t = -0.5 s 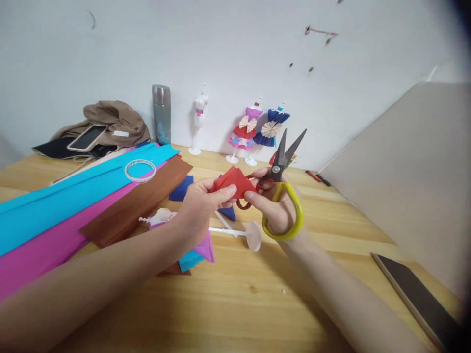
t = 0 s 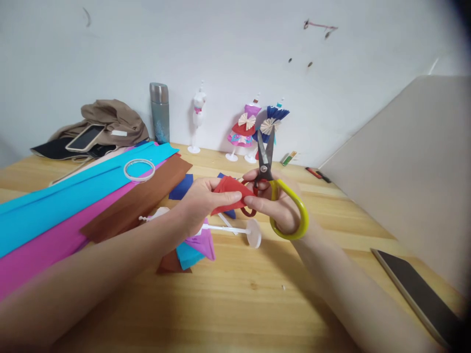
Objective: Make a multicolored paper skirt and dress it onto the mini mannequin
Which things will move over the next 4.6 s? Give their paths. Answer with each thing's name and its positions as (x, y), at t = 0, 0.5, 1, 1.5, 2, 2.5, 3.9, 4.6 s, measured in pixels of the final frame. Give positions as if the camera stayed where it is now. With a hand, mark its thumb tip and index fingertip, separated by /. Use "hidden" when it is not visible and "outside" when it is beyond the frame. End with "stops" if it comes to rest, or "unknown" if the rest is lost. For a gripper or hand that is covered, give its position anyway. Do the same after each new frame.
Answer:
red crepe paper piece: (230, 194) (230, 185) (231, 196) (233, 197) (240, 189) (237, 206) (224, 184) (222, 183)
scissors with yellow and red handles: (268, 181) (277, 174) (269, 180) (271, 178) (280, 175) (270, 180) (261, 201) (260, 200)
left hand: (249, 195)/(247, 194) (240, 184)/(239, 182) (242, 186)/(242, 189) (242, 199)/(245, 197) (252, 200)/(245, 199) (244, 202)/(243, 204) (232, 178)/(233, 181) (231, 176)/(231, 179)
right hand: (239, 196)/(247, 179) (254, 187)/(256, 172) (242, 192)/(249, 181) (247, 194)/(253, 181) (249, 185)/(260, 175) (245, 194)/(252, 181) (253, 217)/(247, 207) (242, 212)/(246, 209)

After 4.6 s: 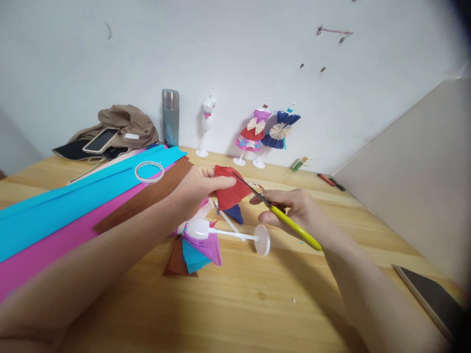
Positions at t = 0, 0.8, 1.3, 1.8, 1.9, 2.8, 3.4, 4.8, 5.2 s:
red crepe paper piece: (232, 187) (233, 185) (232, 184) (233, 185) (234, 188) (245, 212) (242, 209) (238, 197) (238, 197)
scissors with yellow and red handles: (271, 206) (275, 207) (274, 206) (276, 209) (276, 210) (271, 217) (268, 210) (278, 212) (278, 211)
left hand: (241, 181)/(240, 183) (242, 180)/(242, 182) (241, 179)/(239, 182) (241, 180)/(242, 182) (242, 182)/(242, 186) (257, 208)/(253, 209) (257, 204)/(249, 209) (247, 191)/(249, 198) (247, 191)/(246, 198)
right hand: (251, 217)/(255, 214) (260, 219)/(262, 213) (254, 216)/(270, 215) (260, 220)/(262, 215) (259, 220)/(260, 213) (255, 229)/(263, 225) (252, 223)/(263, 220) (264, 223)/(265, 215) (262, 221)/(270, 217)

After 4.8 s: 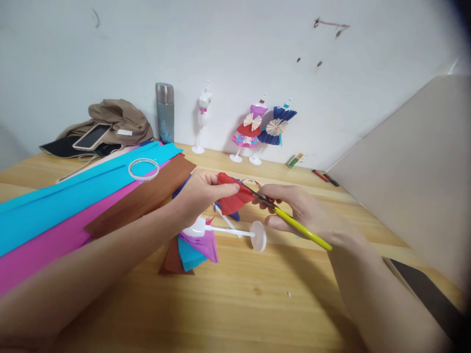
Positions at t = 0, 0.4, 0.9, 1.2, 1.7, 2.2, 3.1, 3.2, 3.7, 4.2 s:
red crepe paper piece: (234, 194) (233, 194) (233, 194) (234, 193) (222, 170) (195, 136) (219, 171) (217, 170) (235, 174) (229, 176)
scissors with yellow and red handles: (274, 208) (274, 207) (274, 207) (277, 200) (266, 207) (251, 213) stops
left hand: (243, 188)/(245, 194) (243, 188)/(242, 195) (243, 189)/(241, 196) (242, 186)/(243, 192) (227, 157)/(230, 163) (192, 121)/(204, 127) (225, 156)/(223, 168) (224, 156)/(220, 169) (224, 174)/(225, 166) (153, 170)/(142, 168)
right hand: (260, 220)/(261, 212) (258, 218)/(266, 214) (256, 218)/(264, 214) (258, 209)/(264, 208) (262, 219)/(257, 203) (259, 191)/(249, 176) (213, 168)/(221, 153) (212, 168)/(219, 157) (227, 172)/(231, 162) (223, 176)/(235, 173)

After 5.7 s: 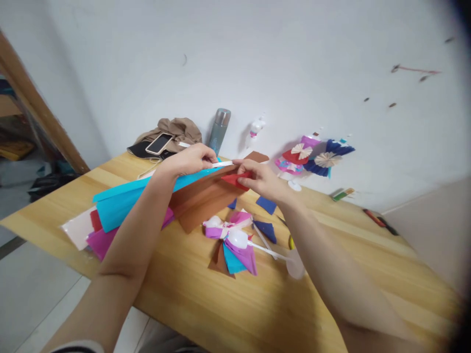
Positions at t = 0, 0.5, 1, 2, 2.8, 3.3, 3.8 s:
red crepe paper piece: (236, 180) (214, 171) (297, 209) (319, 212) (311, 221) (308, 225) (309, 228)
white tape roll: (219, 164) (209, 137) (275, 179) (290, 192) (290, 190) (293, 196) (294, 198)
brown crepe paper sheet: (212, 194) (189, 193) (184, 184) stops
left hand: (214, 167)/(215, 169) (202, 144)/(206, 145) (270, 163)/(271, 174) (291, 201)/(297, 200) (291, 204)/(301, 206) (295, 207)/(302, 208) (295, 212)/(305, 211)
right hand: (240, 180)/(243, 180) (214, 170)/(218, 170) (292, 205)/(294, 193) (317, 207)/(321, 201) (296, 209)/(304, 215) (295, 208)/(301, 214) (294, 209)/(298, 216)

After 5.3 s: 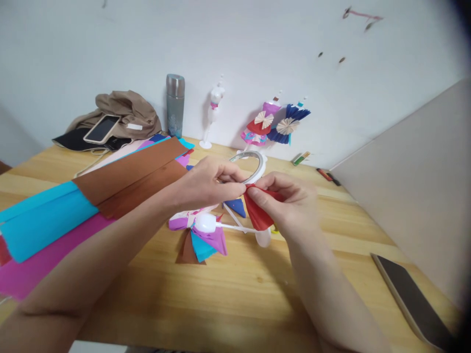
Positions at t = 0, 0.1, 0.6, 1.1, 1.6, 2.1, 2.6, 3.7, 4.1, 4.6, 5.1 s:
red crepe paper piece: (260, 207) (259, 207) (259, 207) (258, 206) (247, 200) (232, 208) (233, 220) (234, 208) (232, 207) (234, 200) (202, 177)
white tape roll: (248, 168) (248, 168) (248, 170) (248, 171) (243, 169) (237, 183) (241, 193) (243, 184) (233, 176) (234, 174) (182, 169)
left hand: (242, 192)/(251, 195) (243, 193)/(250, 196) (246, 195)/(247, 196) (247, 187)/(245, 191) (238, 183)/(241, 189) (227, 194)/(231, 201) (232, 206)/(234, 211) (236, 192)/(232, 206) (235, 189)/(220, 202) (235, 184)/(227, 196) (191, 163)/(186, 176)
right hand: (243, 189)/(252, 195) (244, 188)/(251, 195) (244, 188)/(251, 197) (243, 190)/(251, 197) (244, 187)/(251, 201) (271, 177)/(253, 165) (231, 202)/(244, 201) (243, 188)/(244, 176) (241, 186)/(249, 185) (254, 185)/(248, 188) (240, 191)/(241, 187)

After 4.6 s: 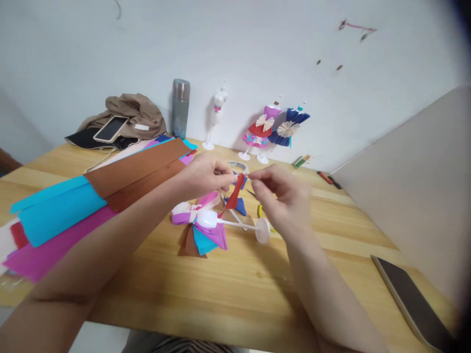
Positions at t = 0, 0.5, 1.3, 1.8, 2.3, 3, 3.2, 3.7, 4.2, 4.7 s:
red crepe paper piece: (235, 194) (206, 171) (148, 260) (202, 311) (232, 292) (227, 267) (222, 257) (219, 247) stops
white tape roll: (235, 170) (188, 164) (154, 233) (210, 275) (237, 268) (226, 244) (222, 237) (217, 230) stops
dark blue paper triangle: (240, 207) (240, 207) (240, 207) (240, 207) (240, 207) (250, 203) (258, 218) (252, 244) (233, 253) (232, 250)
left hand: (236, 179)/(228, 190) (196, 158)/(191, 171) (122, 260)/(134, 258) (188, 301)/(197, 294) (222, 285)/(225, 285) (218, 259)/(216, 267) (214, 251)/(214, 256) (213, 244)/(213, 247) (214, 246)/(215, 249) (215, 247)/(214, 252)
right hand: (254, 180)/(249, 182) (241, 185)/(242, 182) (223, 219)/(221, 220) (235, 212)/(236, 216) (248, 193)/(246, 194) (247, 198)/(247, 192) (245, 208)/(244, 205) (238, 236)/(247, 233) (217, 248)/(225, 253) (216, 242)/(230, 249)

